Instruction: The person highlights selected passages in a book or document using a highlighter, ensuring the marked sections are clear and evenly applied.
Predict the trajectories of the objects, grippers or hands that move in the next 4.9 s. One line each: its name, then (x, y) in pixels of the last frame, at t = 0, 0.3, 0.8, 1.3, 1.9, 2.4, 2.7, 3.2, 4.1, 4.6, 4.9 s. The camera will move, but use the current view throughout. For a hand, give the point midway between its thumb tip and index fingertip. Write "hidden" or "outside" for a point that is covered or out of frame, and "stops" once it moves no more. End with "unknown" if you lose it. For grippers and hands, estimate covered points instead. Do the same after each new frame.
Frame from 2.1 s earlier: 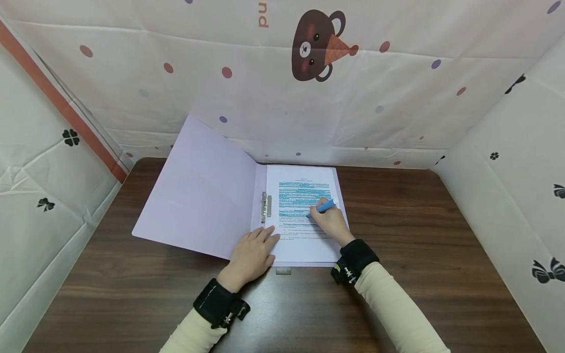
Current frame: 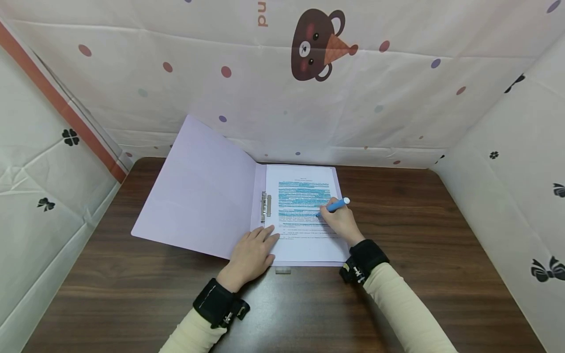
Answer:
blue highlighter: (335, 207) (336, 207) (340, 207) (343, 207) (344, 207) (348, 207) (350, 208) (350, 208) (355, 207) (366, 207) (374, 210)
right hand: (329, 212) (330, 212) (333, 212) (336, 213) (338, 213) (342, 213) (344, 213) (344, 213) (345, 210) (354, 209) (362, 210)

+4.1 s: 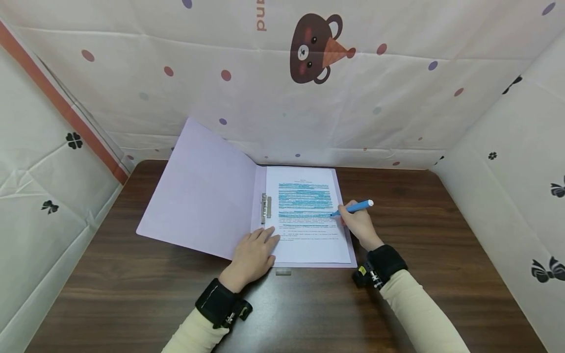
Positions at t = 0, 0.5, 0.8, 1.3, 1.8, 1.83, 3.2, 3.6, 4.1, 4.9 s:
blue highlighter: (355, 208) (365, 208) (374, 211) (380, 215) (382, 218) (381, 218) (388, 223) stops
left hand: (278, 248) (280, 248) (288, 248) (321, 251) (340, 251) (341, 251) (353, 258) (350, 259) stops
right hand: (345, 211) (353, 209) (361, 210) (367, 213) (369, 215) (369, 215) (377, 220) stops

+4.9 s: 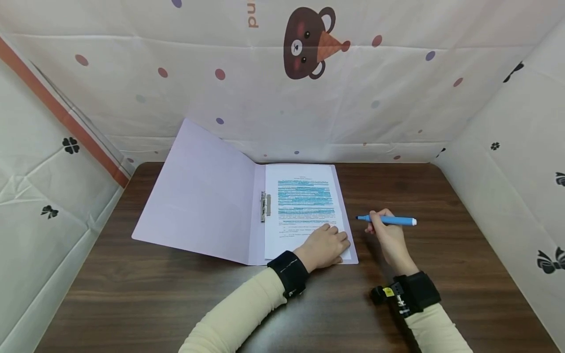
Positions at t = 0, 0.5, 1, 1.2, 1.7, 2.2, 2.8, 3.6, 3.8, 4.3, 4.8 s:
white printed page with blue highlighting: (304, 209) (304, 208) (304, 208) (304, 207) (304, 203) (294, 202) (259, 196) (241, 199) (243, 199) stops
left hand: (349, 255) (344, 250) (341, 244) (334, 236) (302, 223) (262, 218) (219, 233) (198, 240) (201, 233) (213, 230) (242, 231)

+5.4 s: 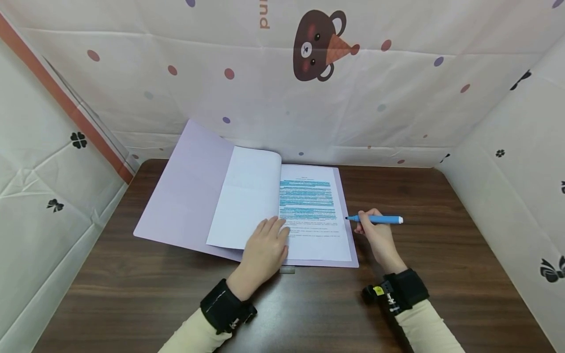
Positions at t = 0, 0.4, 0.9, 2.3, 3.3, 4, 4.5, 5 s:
blue highlighter: (375, 219) (369, 218) (364, 219) (337, 213) (311, 209) (303, 211) (302, 212) (299, 214)
left hand: (288, 239) (300, 245) (287, 245) stops
right hand: (365, 216) (359, 216) (353, 217) (326, 215) (303, 214) (296, 217) stops

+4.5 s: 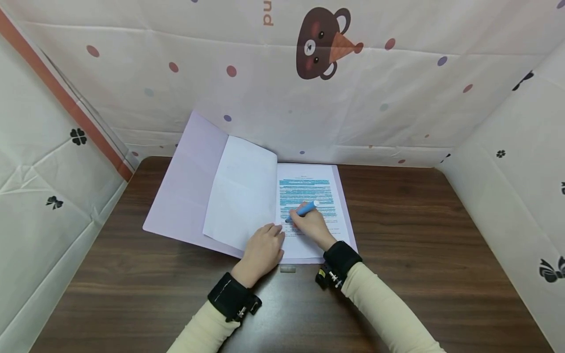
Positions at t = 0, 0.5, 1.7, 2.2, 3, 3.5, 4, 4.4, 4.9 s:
blue highlighter: (303, 211) (301, 213) (305, 212) (307, 212) (310, 212) (313, 212) (316, 212) (318, 212) (321, 213)
right hand: (295, 217) (295, 218) (300, 217) (302, 217) (305, 217) (309, 217) (311, 217) (313, 217) (316, 217)

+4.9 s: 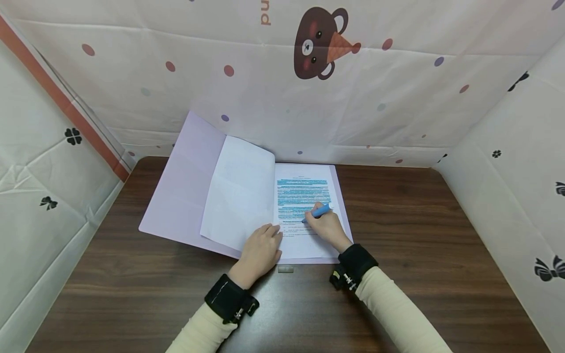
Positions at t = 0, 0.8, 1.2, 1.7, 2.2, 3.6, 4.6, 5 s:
blue highlighter: (319, 213) (323, 212) (326, 212) (329, 212) (331, 211) (339, 212) (344, 212) (347, 212)
right hand: (314, 217) (319, 217) (321, 217) (323, 218) (326, 218) (332, 218) (337, 218) (340, 218)

